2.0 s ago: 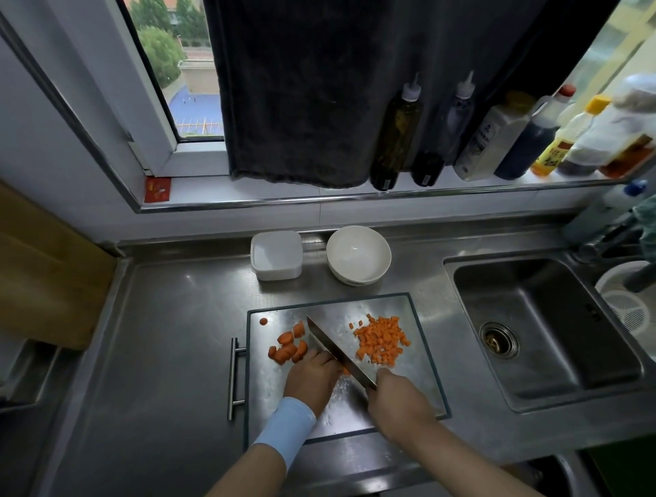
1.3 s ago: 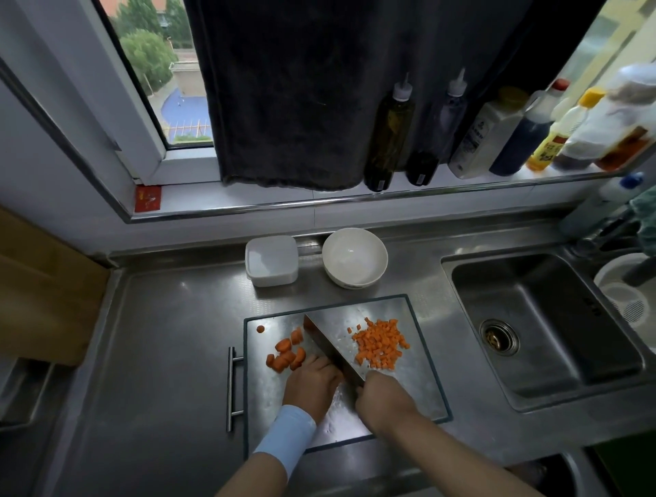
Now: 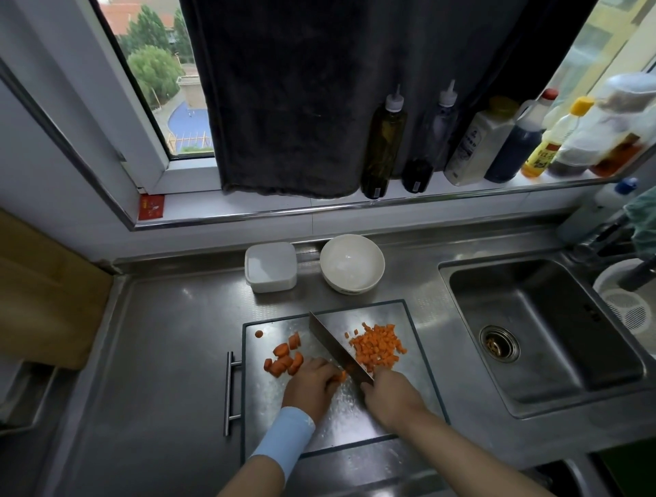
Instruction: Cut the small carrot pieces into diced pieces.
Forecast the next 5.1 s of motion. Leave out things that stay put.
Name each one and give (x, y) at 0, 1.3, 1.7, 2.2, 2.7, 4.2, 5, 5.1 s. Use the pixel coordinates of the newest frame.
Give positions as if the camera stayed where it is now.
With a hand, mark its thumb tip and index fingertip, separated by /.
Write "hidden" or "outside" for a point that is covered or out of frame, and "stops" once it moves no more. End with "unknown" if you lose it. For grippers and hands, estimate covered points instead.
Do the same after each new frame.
steel cleaver: (341, 353) (351, 342) (330, 362) (333, 352) (330, 357) (328, 350) (326, 348) (327, 353)
left hand: (340, 373)/(343, 371) (331, 375)/(333, 378) (331, 365)/(338, 363) (334, 361)/(340, 359) (332, 365)/(337, 366) (331, 369)/(336, 368) (330, 378)/(333, 376) (328, 372)/(333, 370)
right hand: (363, 378)/(365, 381) (368, 368)/(371, 372) (361, 385)/(362, 373) (358, 384)/(358, 388) (357, 384)/(359, 379) (350, 381)/(354, 380) stops

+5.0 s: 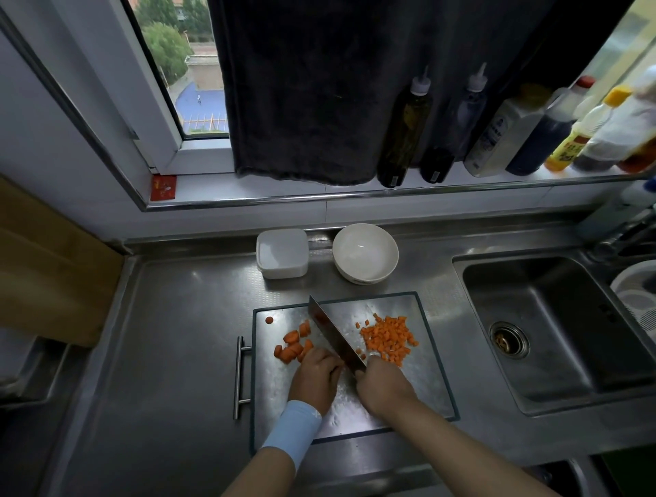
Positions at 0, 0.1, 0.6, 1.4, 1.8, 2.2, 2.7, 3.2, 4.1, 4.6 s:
steel cleaver: (337, 337) (339, 342) (341, 347) (346, 351) (343, 337) (361, 332) (380, 313) (388, 312) (390, 359) (388, 359)
left hand: (340, 368)/(343, 365) (338, 361)/(343, 359) (336, 358)/(340, 356) (336, 360)/(340, 361) (337, 356)/(341, 360) (339, 339)/(346, 336) (364, 378)/(379, 344) (362, 370)/(377, 339) (360, 335)/(380, 324) (372, 350)/(389, 339)
right hand: (361, 370)/(363, 369) (361, 372)/(365, 374) (363, 381)/(365, 383) (366, 381)/(370, 387) (364, 364)/(364, 371) (378, 362)/(382, 368) (388, 347)/(386, 353) (402, 343)/(399, 348) (413, 359)/(401, 342) (408, 357)/(389, 328)

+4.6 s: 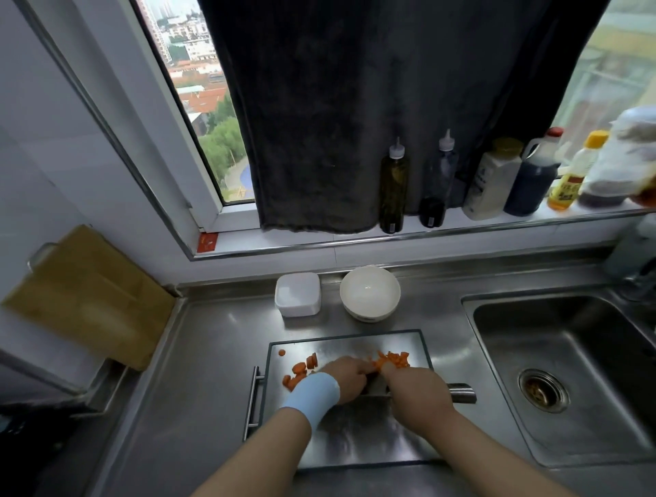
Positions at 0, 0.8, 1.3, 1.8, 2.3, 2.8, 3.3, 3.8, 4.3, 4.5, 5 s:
steel cleaver: (376, 385) (345, 376) (341, 358) (346, 357) (350, 360) (351, 369) stops
small carrot piece: hidden (308, 359) (309, 361) (310, 362) (338, 393) (335, 398) stops
left hand: (361, 376)/(381, 368) (292, 374)/(295, 363) (308, 363)/(315, 357) (308, 364)/(313, 368) (340, 393)/(345, 383) (326, 399)/(332, 387) (324, 402)/(332, 398) (313, 406)/(319, 403) (305, 411)/(307, 408) (309, 409)/(309, 407) (320, 408)/(321, 404)
right hand: (394, 384)/(378, 356) (351, 397)/(355, 406) (351, 381)/(354, 387) (355, 380)/(358, 385) (363, 383)/(365, 387) (364, 392)/(367, 397) (362, 394)/(367, 395) (360, 395)/(366, 399) stops

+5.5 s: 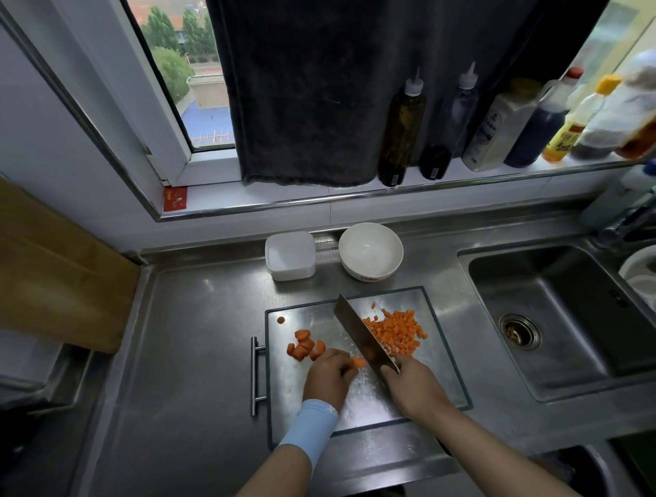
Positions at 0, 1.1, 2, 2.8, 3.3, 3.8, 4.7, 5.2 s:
steel cleaver: (366, 339) (353, 349) (352, 350) (349, 349) (347, 340) (360, 328) (366, 336) (362, 344)
left hand: (355, 368)/(354, 363) (350, 368)/(351, 368) (352, 363)/(355, 362) (351, 363)/(354, 364) (349, 365)/(351, 367) (356, 362)/(349, 350) (368, 354)/(365, 351) (361, 361)/(363, 359)
right hand: (383, 362)/(384, 368) (372, 373)/(377, 379) (374, 377)/(376, 379) (372, 384)/(374, 379) (368, 373)/(371, 376) (377, 357)/(382, 366) (385, 361)/(388, 367) (387, 369)/(390, 372)

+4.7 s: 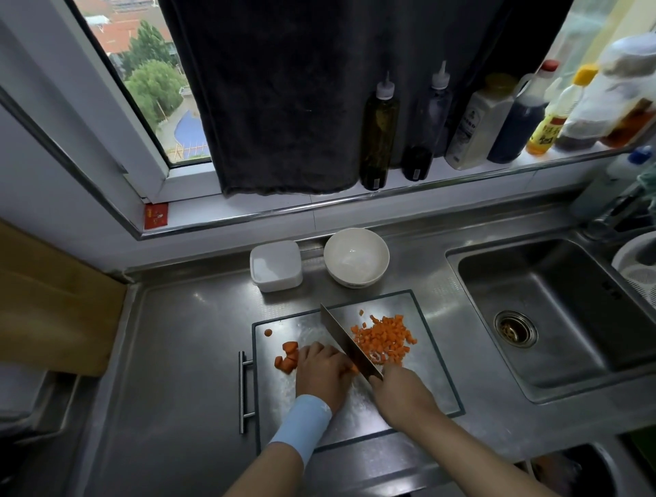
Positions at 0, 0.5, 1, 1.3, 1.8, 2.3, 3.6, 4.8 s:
steel cleaver: (352, 346) (348, 355) (348, 354) (348, 353) (347, 360) (342, 344) (364, 343) (352, 360)
left hand: (355, 364)/(352, 360) (349, 371)/(351, 369) (352, 368)/(353, 366) (352, 367)/(352, 363) (352, 366)/(355, 362) (348, 360)/(350, 357) (352, 385)/(357, 363) (353, 389)/(360, 382)
right hand: (371, 371)/(375, 377) (374, 380)/(378, 382) (370, 375)/(378, 381) (373, 378)/(379, 381) (378, 386)/(380, 385) (367, 374)/(370, 382) (383, 366)/(389, 371) (375, 380)/(384, 385)

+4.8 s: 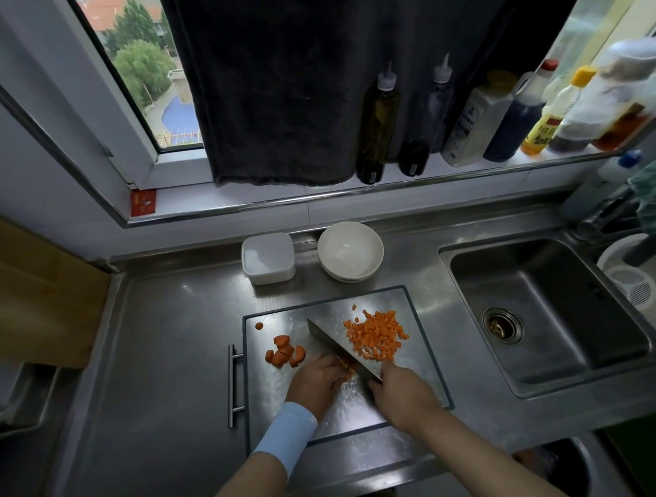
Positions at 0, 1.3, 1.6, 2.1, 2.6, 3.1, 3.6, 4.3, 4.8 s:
steel cleaver: (345, 355) (335, 347) (342, 360) (336, 354) (331, 345) (337, 362) (330, 355) (337, 349) (363, 353)
left hand: (345, 383)/(352, 377) (341, 384)/(350, 381) (342, 381)/(349, 381) (342, 389)/(349, 382) (337, 374)/(340, 367) (333, 380)/(339, 377) (331, 393)/(338, 382) (289, 355)/(291, 372) (357, 338)/(359, 334)
right hand: (368, 375)/(377, 380) (358, 373)/(363, 375) (373, 390)/(377, 393) (361, 385)/(366, 386) (354, 373)/(359, 381) (365, 390)/(371, 394) (356, 385)/(359, 388) (380, 361)/(376, 342) (386, 354)/(375, 340)

